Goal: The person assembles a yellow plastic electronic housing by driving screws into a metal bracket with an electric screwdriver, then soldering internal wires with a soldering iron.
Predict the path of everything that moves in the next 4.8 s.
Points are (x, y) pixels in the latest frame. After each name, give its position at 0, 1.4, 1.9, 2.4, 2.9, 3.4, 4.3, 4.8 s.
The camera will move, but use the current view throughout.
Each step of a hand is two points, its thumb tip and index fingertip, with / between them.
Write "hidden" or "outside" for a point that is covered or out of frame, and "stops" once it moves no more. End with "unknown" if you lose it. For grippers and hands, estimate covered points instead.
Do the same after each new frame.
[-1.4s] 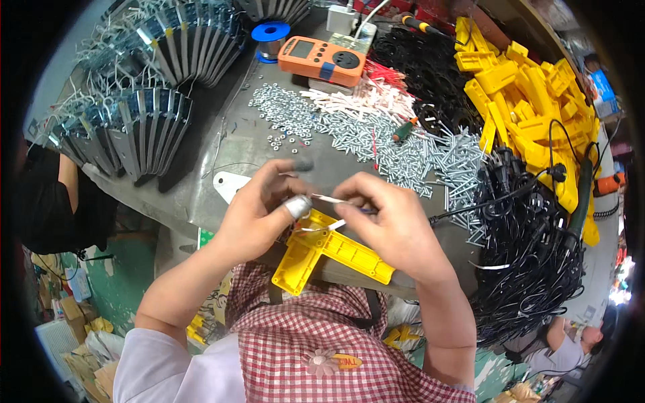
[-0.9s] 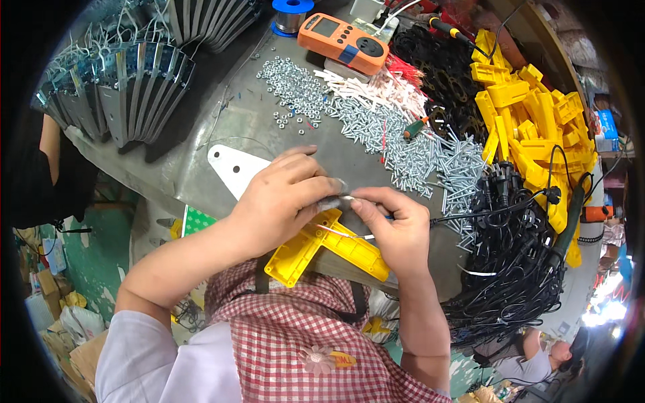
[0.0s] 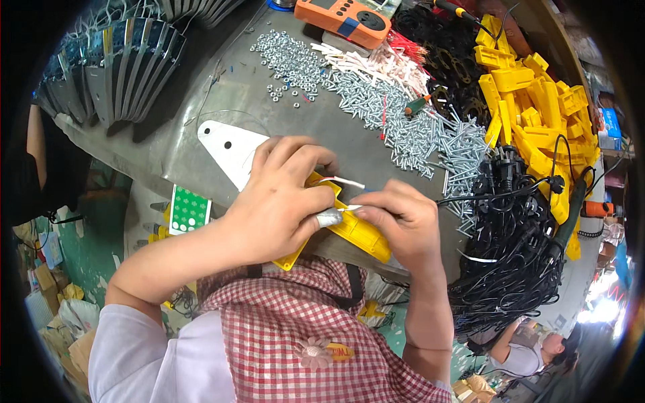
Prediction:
yellow plastic housing base: (341, 224) (343, 225) (333, 221) (328, 199) (339, 190) (333, 219) (339, 196) (344, 183)
perforated metal heating bracket: (234, 152) (253, 158) (258, 161) (258, 161) (258, 161) (267, 150) (229, 147) (236, 166)
black power cord: (474, 197) (462, 197) (462, 197) (462, 197) (462, 197) (462, 197) (417, 260) (458, 213)
small green screwdriver: (416, 106) (455, 119) (425, 248) (397, 238) (438, 155) (458, 101) (419, 93) (419, 93)
left hand: (323, 219)/(323, 199) (312, 219)/(327, 208) (301, 250)/(317, 228) (304, 250)/(319, 229) (427, 291)/(406, 262) (298, 214)/(308, 137) (334, 169)/(345, 91) (301, 212)/(346, 191)
right hand: (358, 212)/(359, 203) (443, 123)/(457, 106) (469, 232)/(410, 265) (419, 201)/(375, 249) (410, 134)/(378, 146) (485, 92)/(479, 67) (399, 268)/(415, 249) (394, 211)/(398, 197)

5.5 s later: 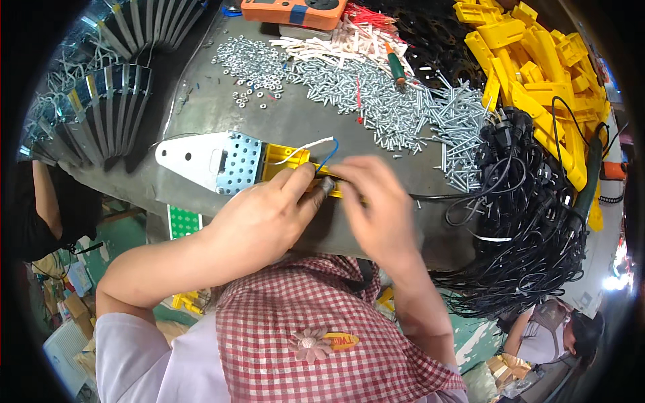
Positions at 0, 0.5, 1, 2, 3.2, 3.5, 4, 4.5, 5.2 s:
yellow plastic housing base: (292, 163) (283, 209) (286, 164) (315, 178) (312, 178) (315, 179) (311, 177) hidden hidden
yellow plastic housing cover: hidden hidden hidden (493, 73) (369, 117) (381, 108) (424, 240) (310, 203) (329, 196)
black power cord: (438, 197) (429, 197) (430, 198) (419, 200) stops
left hand: (292, 218)/(313, 188) (302, 159)/(325, 145) (285, 242)/(287, 207) (281, 233)/(288, 198) (283, 239)/(289, 199) (282, 242)/(290, 202) (281, 243)/(292, 202) (295, 232)/(285, 160) (317, 213)/(316, 149)
right hand: (344, 194)/(337, 168) (321, 187)/(318, 176) (313, 191)/(298, 163) (489, 81)/(500, 72) (400, 124)/(387, 88) (413, 128)/(421, 96) (375, 222)/(385, 179) (336, 194)/(341, 151) (423, 203)/(431, 196)

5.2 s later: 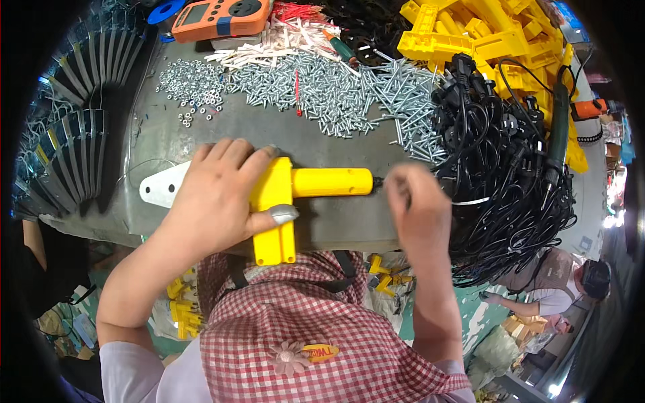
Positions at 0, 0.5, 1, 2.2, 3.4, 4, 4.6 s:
perforated metal heating bracket: (167, 187) (229, 188) (229, 188) (174, 181) (197, 183) stops
yellow plastic housing cover: (287, 196) (290, 204) (290, 204) (283, 204) (285, 206) (307, 204) (289, 208)
left hand: (279, 216)/(266, 153) (255, 107)/(266, 90) (228, 150)/(230, 130) (288, 213)/(273, 155) (352, 183)/(362, 158) (339, 214)/(338, 188) (342, 191)/(354, 163)
right hand: (388, 184)/(394, 175) (359, 168)/(358, 160) (298, 281)/(300, 266) (314, 157)/(293, 129) (356, 214)/(361, 203) (420, 165)/(419, 153) (394, 123)/(395, 113)

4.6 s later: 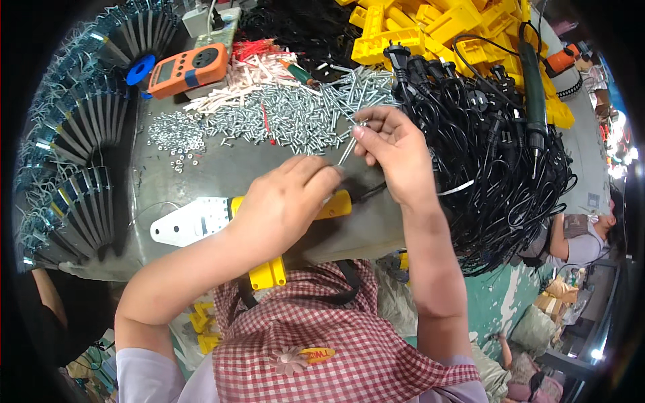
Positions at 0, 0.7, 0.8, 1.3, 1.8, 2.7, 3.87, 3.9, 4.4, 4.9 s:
yellow plastic housing cover: (274, 227) (267, 232) (265, 235) (275, 240) (280, 237) (271, 231) (301, 205) (300, 205) (296, 210) (284, 204)
dark green electric screwdriver: (533, 91) (533, 91) (533, 91) (533, 91) (528, 81) (374, 201) (329, 315) (317, 304) (254, 312) (294, 306)
long silver screw: (347, 152) (277, 197) hidden hidden hidden hidden hidden hidden hidden hidden
long silver screw: (361, 126) (298, 256) (287, 246) hidden hidden hidden hidden hidden hidden hidden
left hand: (320, 203)/(325, 175) (264, 183)/(280, 168) (269, 197)/(291, 181) (275, 206)/(300, 190) (303, 246)/(315, 204) (325, 237)/(320, 216) (325, 175)/(323, 159) (326, 173)/(324, 159) (318, 188)/(312, 155) (284, 226)/(270, 163)
right hand: (355, 128)/(355, 119) (320, 262)/(321, 253) (309, 261)/(309, 252) (283, 247)/(282, 235) (519, 102)/(541, 91) (384, 249)/(385, 150) (371, 365)/(443, 161) (357, 364)/(430, 159) (315, 343)/(283, 224) (280, 325)/(375, 145)

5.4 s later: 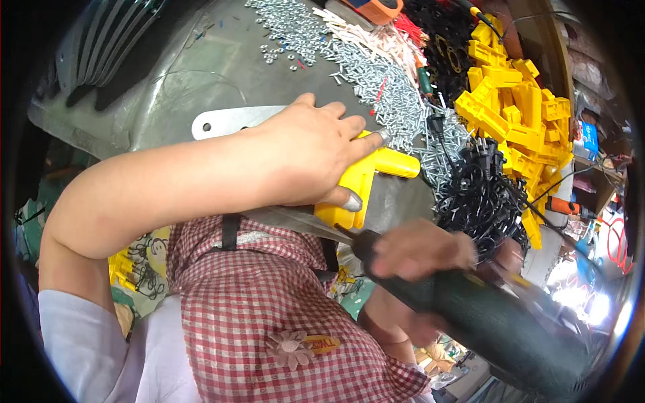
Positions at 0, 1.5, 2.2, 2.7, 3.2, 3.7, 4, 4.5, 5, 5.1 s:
perforated metal heating bracket: (236, 121) (223, 142) (226, 141) (252, 167) (258, 168) (257, 168) (261, 167) (262, 162) (283, 161) (283, 161)
yellow plastic housing cover: (358, 179) (333, 211) (327, 219) (328, 204) (333, 203) (329, 202) (329, 201) (331, 200) stops
dark green electric screwdriver: (474, 307) (517, 202) (510, 199) (448, 231) (426, 244) (427, 241) (425, 241) (420, 238) (428, 242) (426, 243)
left hand: (340, 198)/(369, 138) (305, 209)/(347, 188) (303, 202)/(347, 191) (270, 209)/(314, 145) (261, 191)/(309, 139) (255, 192)/(307, 142) (256, 189)/(307, 140) (262, 188)/(317, 143) (282, 156)/(311, 106) (256, 98)/(270, 65)
right hand: (376, 324)/(432, 253) (485, 194)/(503, 128) (430, 181)/(475, 105) (493, 243)/(486, 210) (470, 253)/(466, 226) (472, 252)/(468, 223) (470, 252)/(466, 223) (460, 249)/(458, 227) (467, 254)/(466, 222) (465, 255)/(465, 223)

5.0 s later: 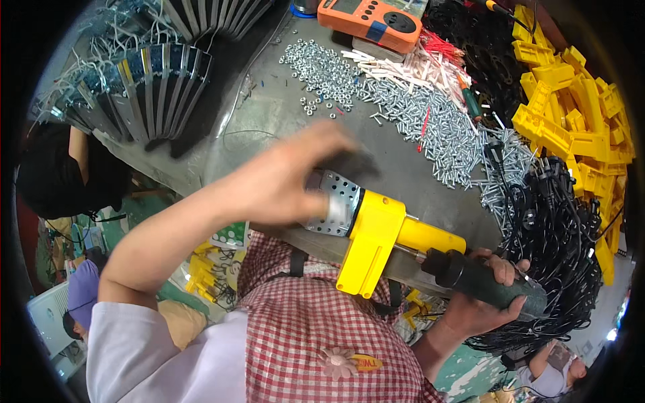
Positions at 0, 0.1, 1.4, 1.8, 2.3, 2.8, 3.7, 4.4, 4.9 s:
perforated metal heating bracket: (328, 201) (328, 201) (313, 185) (315, 187) (313, 188) (318, 193) (312, 191) (313, 203) (315, 202)
dark green electric screwdriver: (484, 283) (481, 284) (476, 283) (479, 280) (482, 282) (501, 270) (493, 248) (488, 247) (486, 250)
left hand: (329, 197)/(349, 149) (304, 145)/(310, 113) (322, 228)/(316, 219) (324, 225)/(334, 215) (326, 230)/(336, 221) (319, 226)/(315, 199) (341, 216)/(358, 181) (326, 193)/(322, 183) (325, 197)/(320, 182)
right hand: (523, 298)/(528, 261) (521, 300)/(526, 261) (518, 299)/(519, 270) (519, 294)/(520, 269) (520, 296)/(522, 269) (542, 286)/(546, 250) (533, 254)/(530, 223) (534, 256)/(530, 222) (533, 264)/(530, 231)

